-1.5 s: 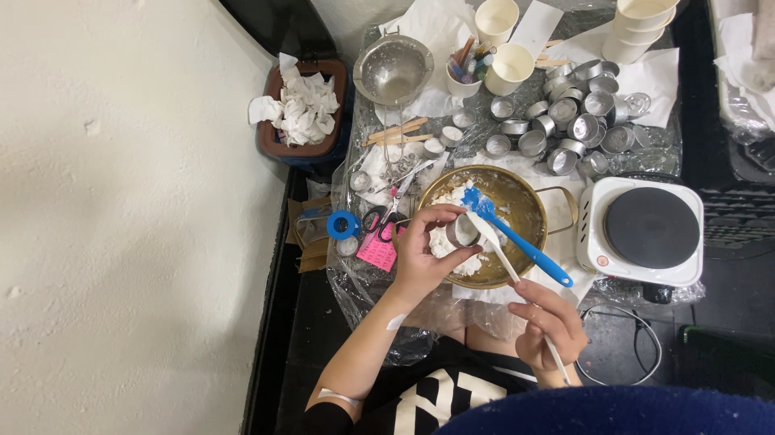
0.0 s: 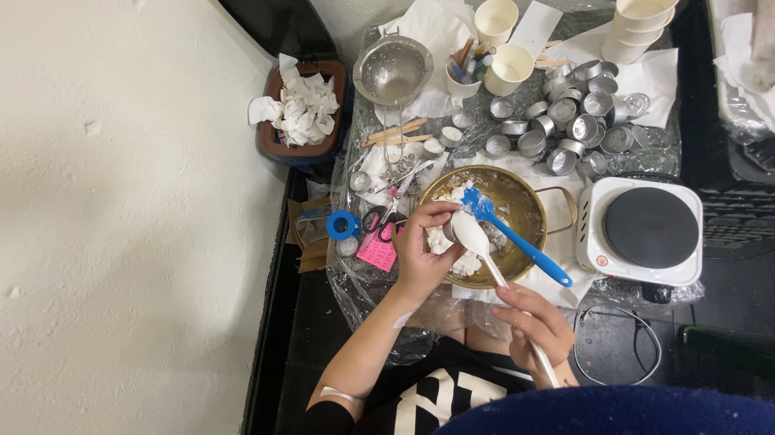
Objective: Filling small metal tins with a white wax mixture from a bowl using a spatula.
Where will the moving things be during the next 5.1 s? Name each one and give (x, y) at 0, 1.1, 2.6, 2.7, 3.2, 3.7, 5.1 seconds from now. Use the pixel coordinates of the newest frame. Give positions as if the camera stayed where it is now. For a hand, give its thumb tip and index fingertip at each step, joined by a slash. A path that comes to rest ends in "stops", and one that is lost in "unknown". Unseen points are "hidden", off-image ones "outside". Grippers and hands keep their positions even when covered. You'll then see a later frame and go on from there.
white plastic spoon: (499, 278) (520, 207) (486, 232) (488, 235) (506, 274) (477, 287) (540, 253)
small metal tin: (458, 228) (469, 136) stops
small metal tin: (498, 145) (498, 145) (426, 166) (404, 180) (448, 231) (454, 224) (446, 228)
left hand: (472, 238)/(445, 220) (472, 150)/(461, 124) (445, 188)/(428, 158) (422, 195)/(403, 171) (464, 252)/(454, 218) (470, 237)/(458, 214) (453, 244)/(446, 216)
right hand: (514, 322)/(501, 304) (528, 224)/(516, 215) (485, 253)/(485, 238) (490, 250)/(494, 231) (550, 273)/(549, 260) (512, 292)/(509, 290) (588, 250)/(577, 248)

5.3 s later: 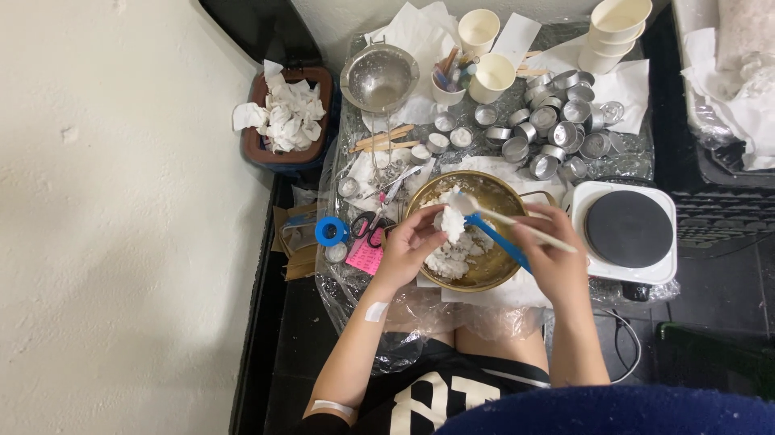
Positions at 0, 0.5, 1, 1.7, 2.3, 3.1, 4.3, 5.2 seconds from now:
white plastic spoon: (509, 221) (504, 238) stops
blue silicone spatula: (503, 240) (503, 240) (501, 238) (497, 236) (482, 251) (508, 269) (515, 263) (515, 264)
small metal tin: (446, 221) (442, 219) (438, 220) (432, 217) (446, 211) (458, 208) (451, 213) (452, 217)
left hand: (446, 237)/(446, 208) (443, 233)/(440, 208) (444, 235)/(435, 210) (428, 224)/(429, 209) (449, 223)/(445, 205) (458, 223)/(454, 195) (449, 229)/(445, 198) (461, 230)/(451, 207)
right hand: (518, 228)/(528, 208) (525, 242)/(546, 228) (518, 264)/(524, 244) (512, 262)/(519, 250) (495, 293)/(493, 262) (529, 308)/(524, 277) (534, 300)/(532, 271) (534, 296)/(542, 281)

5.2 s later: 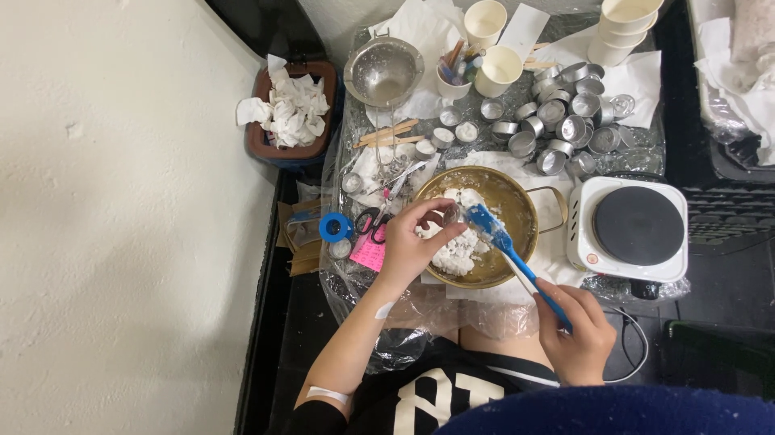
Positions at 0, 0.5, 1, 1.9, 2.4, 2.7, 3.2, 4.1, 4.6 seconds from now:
blue silicone spatula: (518, 262) (529, 263) (527, 259) (492, 250) (489, 244) stops
small metal tin: (454, 215) (460, 220) (458, 223) (452, 227) (461, 235) (466, 237) (455, 224) (442, 223) (433, 217)
left hand: (463, 228)/(454, 205) (463, 236)/(457, 205) (459, 241)/(455, 208) (450, 247)/(444, 209) (455, 253)/(458, 223) (457, 254)/(461, 224) (450, 246)/(443, 213) (449, 239)/(431, 208) (441, 233)/(416, 202)
right hand: (537, 295)/(545, 280) (543, 295)/(551, 278) (541, 290)/(550, 273) (499, 260)/(502, 237) (493, 243)/(503, 199) (499, 246)/(497, 209) (499, 240)/(503, 203) (465, 256)/(465, 247) (504, 285)/(516, 249)

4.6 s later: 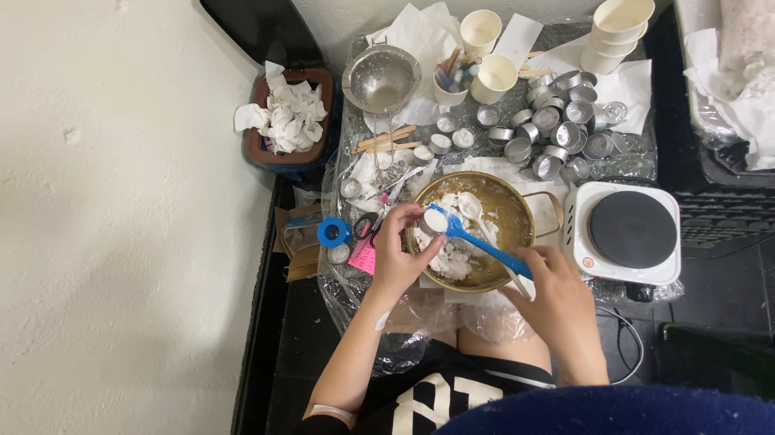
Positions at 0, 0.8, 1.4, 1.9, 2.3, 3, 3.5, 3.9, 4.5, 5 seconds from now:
white plastic spoon: (496, 248) (495, 233) (557, 268) (540, 276) (538, 281) (541, 264) (557, 257) (554, 266) (547, 258) (555, 264)
blue silicone spatula: (487, 247) (502, 218) stops
small metal tin: (434, 221) (438, 222) (448, 228) (455, 231) (459, 234) (458, 232) (450, 227) (442, 220) (445, 222) (448, 230)
left hand: (442, 237)/(417, 206) (446, 238)/(422, 204) (453, 247)/(443, 214) (462, 250)/(451, 217) (463, 251)/(456, 224) (463, 247)/(457, 223) (456, 245)/(444, 217) (440, 236)/(435, 203) (440, 233)/(439, 205) (430, 223)/(450, 218)
right hand: (504, 288)/(516, 252) (515, 237)/(508, 227) (637, 292)/(618, 283) (600, 321)/(591, 302) (594, 323)/(585, 308) (609, 283)/(592, 281) (625, 279)/(607, 274) (598, 312)/(595, 291) (607, 286)/(597, 274) (630, 313)/(612, 293)

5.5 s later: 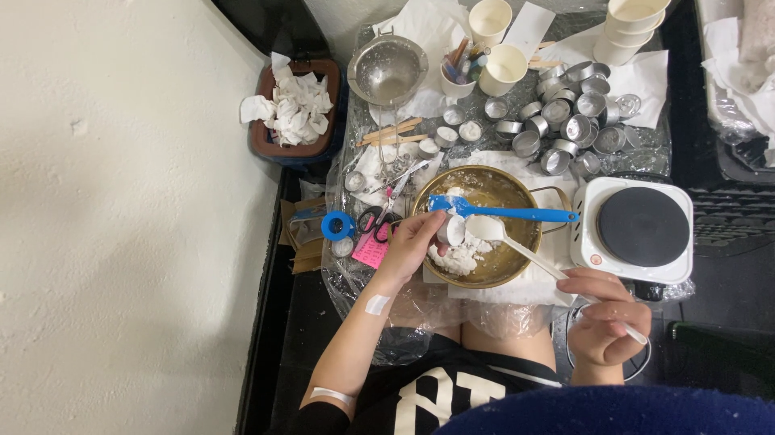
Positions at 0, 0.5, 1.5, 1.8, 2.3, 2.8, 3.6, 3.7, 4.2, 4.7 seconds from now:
white plastic spoon: (547, 268) (553, 252) (537, 272) (537, 279) (548, 270) (540, 257) (539, 255) (539, 254) (536, 251) (573, 249)
left hand: (439, 215)/(453, 232) (440, 220)/(451, 209) (440, 217)/(451, 226) (441, 218)/(452, 225) (444, 222)/(453, 216) (453, 231)/(460, 216) (461, 248)/(460, 216) (463, 248)/(459, 218) (462, 244)/(453, 230) (452, 245)/(440, 215)
right hand: (618, 324)/(599, 301) (628, 294)/(603, 274) (609, 334)/(586, 303) (605, 337)/(581, 308) (640, 299)/(601, 288) (636, 270)/(598, 272) (622, 261)/(592, 265) (620, 260)/(591, 265) (607, 258)/(583, 260) (650, 287)/(620, 282)

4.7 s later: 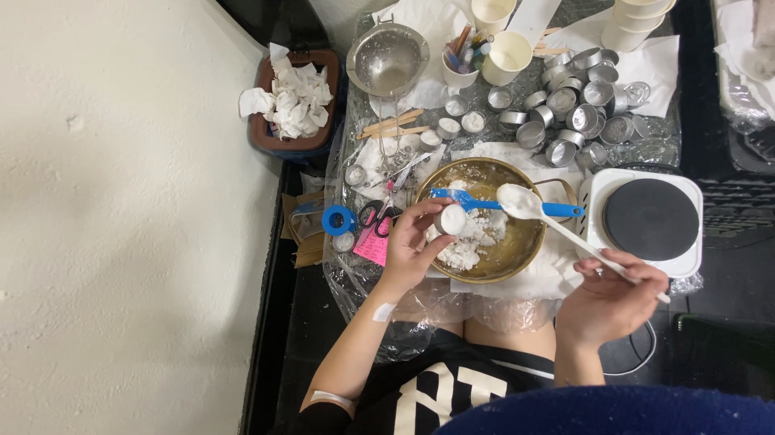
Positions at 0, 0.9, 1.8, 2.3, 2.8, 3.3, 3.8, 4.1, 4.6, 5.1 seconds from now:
white plastic spoon: (579, 243) (515, 252) (540, 242) (516, 266) (554, 259) (532, 254) (539, 252) (573, 255) (546, 260) (538, 263)
small metal tin: (451, 220) (432, 204) (422, 206) (453, 215) stops
left hand: (454, 240)/(441, 210) (424, 218)/(425, 185) (418, 218)/(419, 190) (446, 223)/(453, 198) (441, 222)/(454, 196) (446, 227)/(457, 197) (445, 228)/(454, 198) (449, 233)/(447, 199) (454, 240)/(444, 211) (453, 241)/(439, 212)
right hand: (659, 281)/(627, 276) (555, 271)/(540, 271) (613, 263)/(588, 261) (557, 338)/(545, 320) (636, 329)/(613, 302) (613, 287)/(583, 283) (623, 280)/(592, 282) (657, 293)/(623, 286) (622, 300)/(595, 292) (617, 299)/(591, 290)

